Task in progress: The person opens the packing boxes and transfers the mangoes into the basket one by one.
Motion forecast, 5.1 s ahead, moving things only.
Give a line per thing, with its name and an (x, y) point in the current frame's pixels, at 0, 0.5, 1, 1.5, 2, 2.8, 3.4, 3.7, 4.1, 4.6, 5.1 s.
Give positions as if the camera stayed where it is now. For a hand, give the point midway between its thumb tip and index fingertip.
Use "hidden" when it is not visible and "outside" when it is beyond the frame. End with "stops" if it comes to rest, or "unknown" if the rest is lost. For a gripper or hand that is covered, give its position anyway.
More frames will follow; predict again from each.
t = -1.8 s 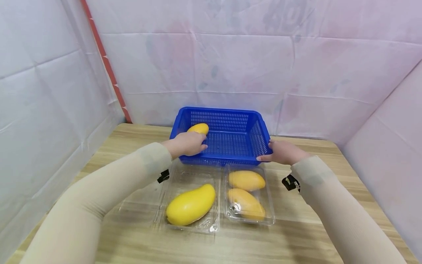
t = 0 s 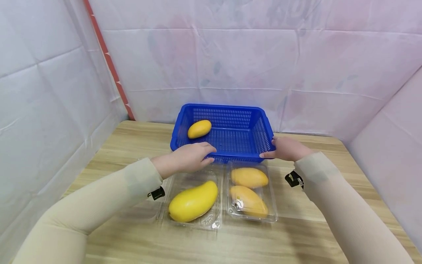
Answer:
left hand: (221, 157) (221, 168) (219, 183) (216, 190) (214, 198) (212, 202) (212, 202) (212, 201) (212, 201) (212, 198) (212, 197)

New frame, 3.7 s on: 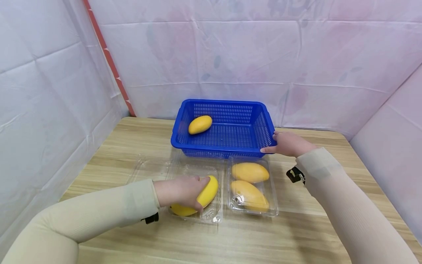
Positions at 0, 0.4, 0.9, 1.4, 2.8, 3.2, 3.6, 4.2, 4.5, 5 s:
large yellow mango: (194, 197) (194, 197) (195, 195) (195, 193) (195, 188) (195, 186) (195, 185) (197, 179) (197, 177) (195, 174)
left hand: (213, 197) (213, 196) (213, 194) (213, 193) (212, 185) (213, 184) (213, 183) (216, 177) (215, 175) (214, 171)

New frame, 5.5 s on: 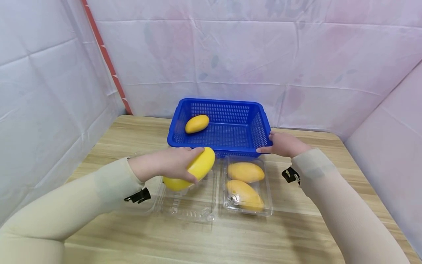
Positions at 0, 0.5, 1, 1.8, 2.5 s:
large yellow mango: (189, 169) (188, 167) (186, 163) (182, 152) (183, 146)
left hand: (208, 166) (206, 163) (204, 158) (200, 147) (200, 140)

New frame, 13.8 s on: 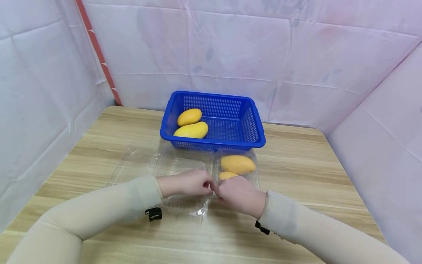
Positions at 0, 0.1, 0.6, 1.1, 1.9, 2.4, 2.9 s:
left hand: (220, 195) (219, 194) (223, 198) stops

